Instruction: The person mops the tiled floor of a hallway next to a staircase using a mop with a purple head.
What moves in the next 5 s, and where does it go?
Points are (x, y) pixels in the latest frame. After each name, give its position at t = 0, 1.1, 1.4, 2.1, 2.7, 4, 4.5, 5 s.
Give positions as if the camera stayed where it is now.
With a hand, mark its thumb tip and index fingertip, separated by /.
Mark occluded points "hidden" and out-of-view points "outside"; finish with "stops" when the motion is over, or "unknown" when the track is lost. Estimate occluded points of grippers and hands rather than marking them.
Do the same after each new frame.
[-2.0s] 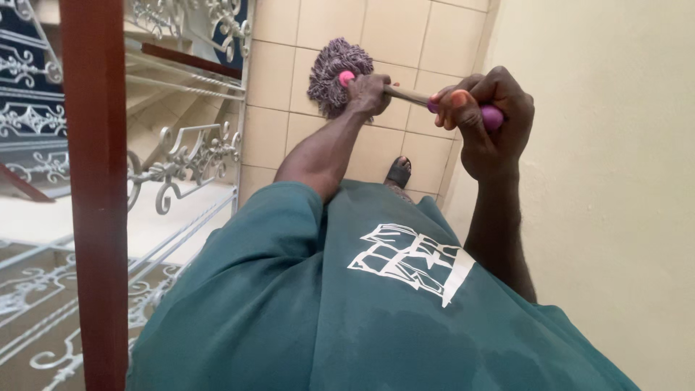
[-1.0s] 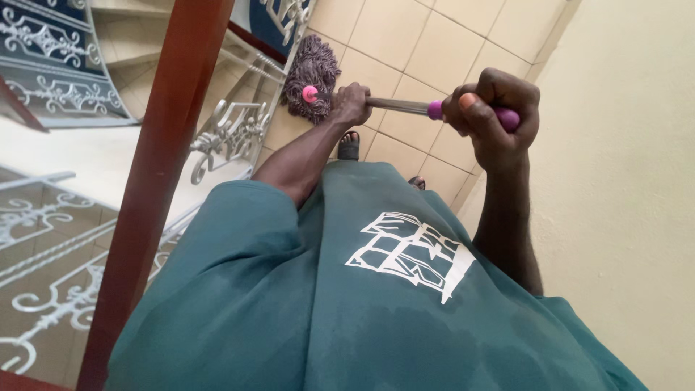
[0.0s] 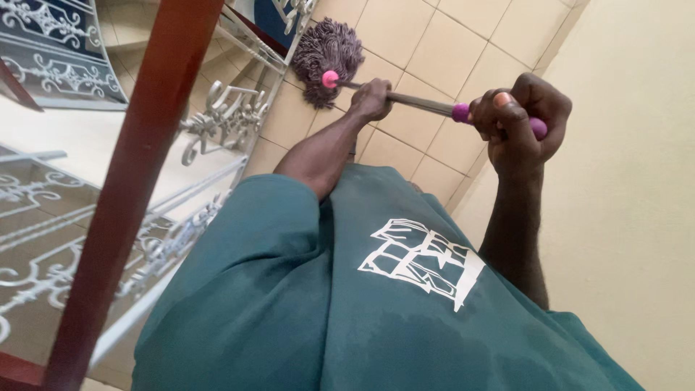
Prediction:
mop with purple head: (330, 79) (295, 131) (301, 130) (315, 136) (290, 172) (269, 111) (271, 115) (318, 84)
left hand: (388, 98)/(388, 97) (359, 115)/(355, 112) (371, 116)/(366, 113) (373, 111)/(369, 112) (354, 133)/(352, 136) (350, 110)/(345, 110) (346, 113)/(343, 114) (381, 101)/(379, 101)
right hand: (501, 99)/(516, 126) (383, 134)/(405, 150) (394, 164)/(423, 174) (421, 178)/(446, 187) (406, 184)/(434, 195) (323, 174)/(353, 190) (338, 143)/(360, 169) (407, 100)/(416, 131)

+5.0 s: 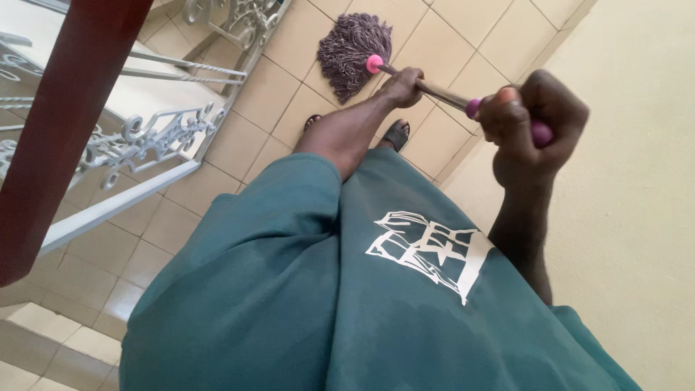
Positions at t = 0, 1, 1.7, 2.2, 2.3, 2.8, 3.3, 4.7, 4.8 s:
mop with purple head: (374, 64) (349, 90) (399, 63) (342, 42) (335, 31) (354, 38) (422, 70) (453, 73) (455, 78)
left hand: (423, 86)/(420, 85) (399, 109)/(396, 108) (442, 97)/(439, 95) (393, 82)/(390, 80) (388, 74)/(387, 72) (407, 81)/(409, 74) (450, 101)/(451, 97) (477, 110)/(472, 100) (484, 117)/(480, 108)
right hand: (511, 92)/(512, 126) (495, 78)/(499, 116) (529, 87)/(526, 121) (503, 79)/(503, 98) (489, 82)/(491, 102) (508, 84)/(512, 117) (529, 99)/(528, 140) (672, 142)/(644, 161) (679, 156)/(654, 173)

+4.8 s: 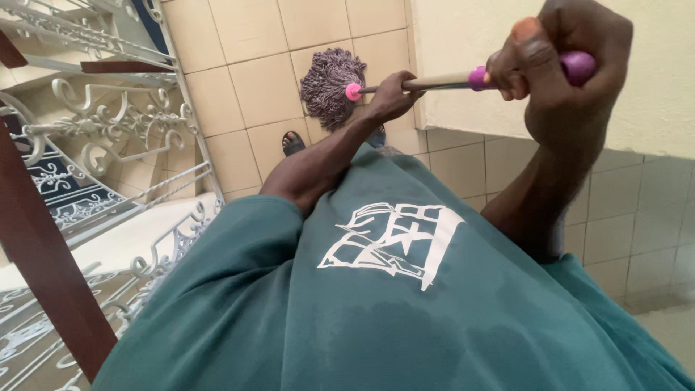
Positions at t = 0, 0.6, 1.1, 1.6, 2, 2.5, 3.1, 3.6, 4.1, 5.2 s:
mop with purple head: (353, 91) (343, 96) (335, 82) (374, 72) (373, 80) (378, 40) (452, 94) (429, 88) (430, 57) (426, 71)
left hand: (421, 90)/(413, 85) (404, 83)/(408, 73) (411, 73)/(411, 71) (445, 78)/(435, 82) (428, 87)/(420, 94) (399, 81)/(389, 86) (425, 124)/(421, 118) (425, 104)/(414, 104) (412, 107)/(399, 110) (410, 110)/(402, 106)
right hand: (526, 30)/(523, 56) (494, 24)/(496, 55) (519, 22)/(522, 59) (533, 10)/(528, 45) (514, 41)/(506, 65) (410, 101)/(413, 114) (403, 123)/(415, 135) (449, 138)/(461, 160) (440, 142)/(456, 160) (388, 112)/(402, 126)

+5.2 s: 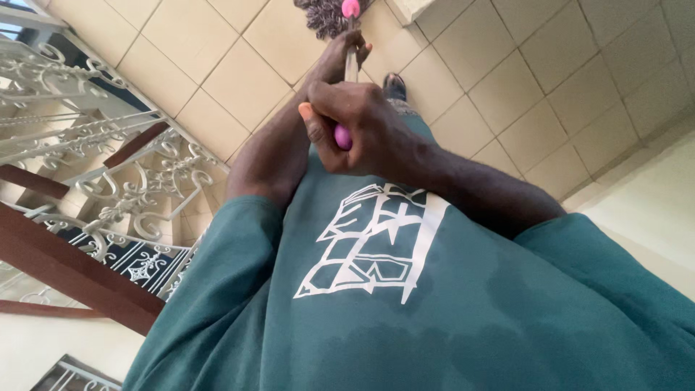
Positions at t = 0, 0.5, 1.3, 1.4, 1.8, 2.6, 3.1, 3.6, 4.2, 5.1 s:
mop with purple head: (350, 10) (362, 11) (370, 33) (355, 42) (313, 59) (361, 88) (311, 74) (257, 49) (321, 58) (292, 84)
left hand: (371, 47)/(361, 47) (388, 58)/(383, 55) (391, 64)/(394, 55) (375, 61)/(378, 54) (346, 72)/(350, 68) (399, 105)/(400, 99) (349, 75)/(352, 75) (324, 77)/(321, 65) (371, 84)/(367, 75) (370, 56)/(364, 55)
right hand: (304, 118)/(327, 123) (360, 98)/(385, 109) (386, 78)/(415, 95) (389, 100)/(414, 115) (385, 173)/(405, 181) (408, 188)/(445, 200) (341, 162)/(366, 167) (306, 176)/(331, 180) (309, 175)/(339, 182) outside/(442, 17)

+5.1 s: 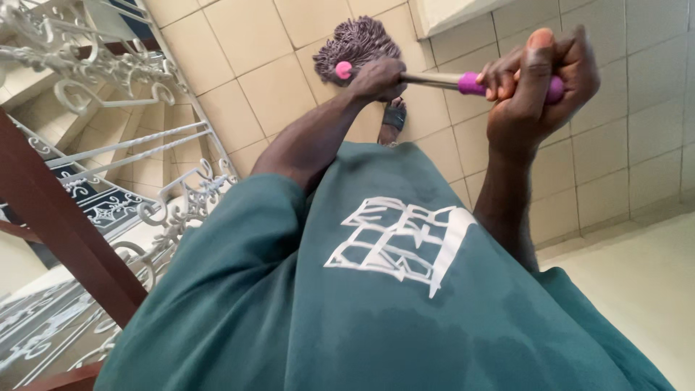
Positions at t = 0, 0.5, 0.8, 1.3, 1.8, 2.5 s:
mop with purple head: (344, 71) (356, 80) (365, 85) (375, 84) (347, 92) (270, 153)
left hand: (402, 86)/(397, 83) (408, 81)/(402, 81) (417, 77)/(412, 78) (418, 79)/(417, 80) (387, 89)/(389, 83) (324, 126)/(321, 123)
right hand: (541, 43)/(531, 74) (554, 16)/(552, 51) (569, 7)/(578, 45) (565, 32)/(590, 57) (465, 68)/(480, 84) (339, 181)/(374, 173)

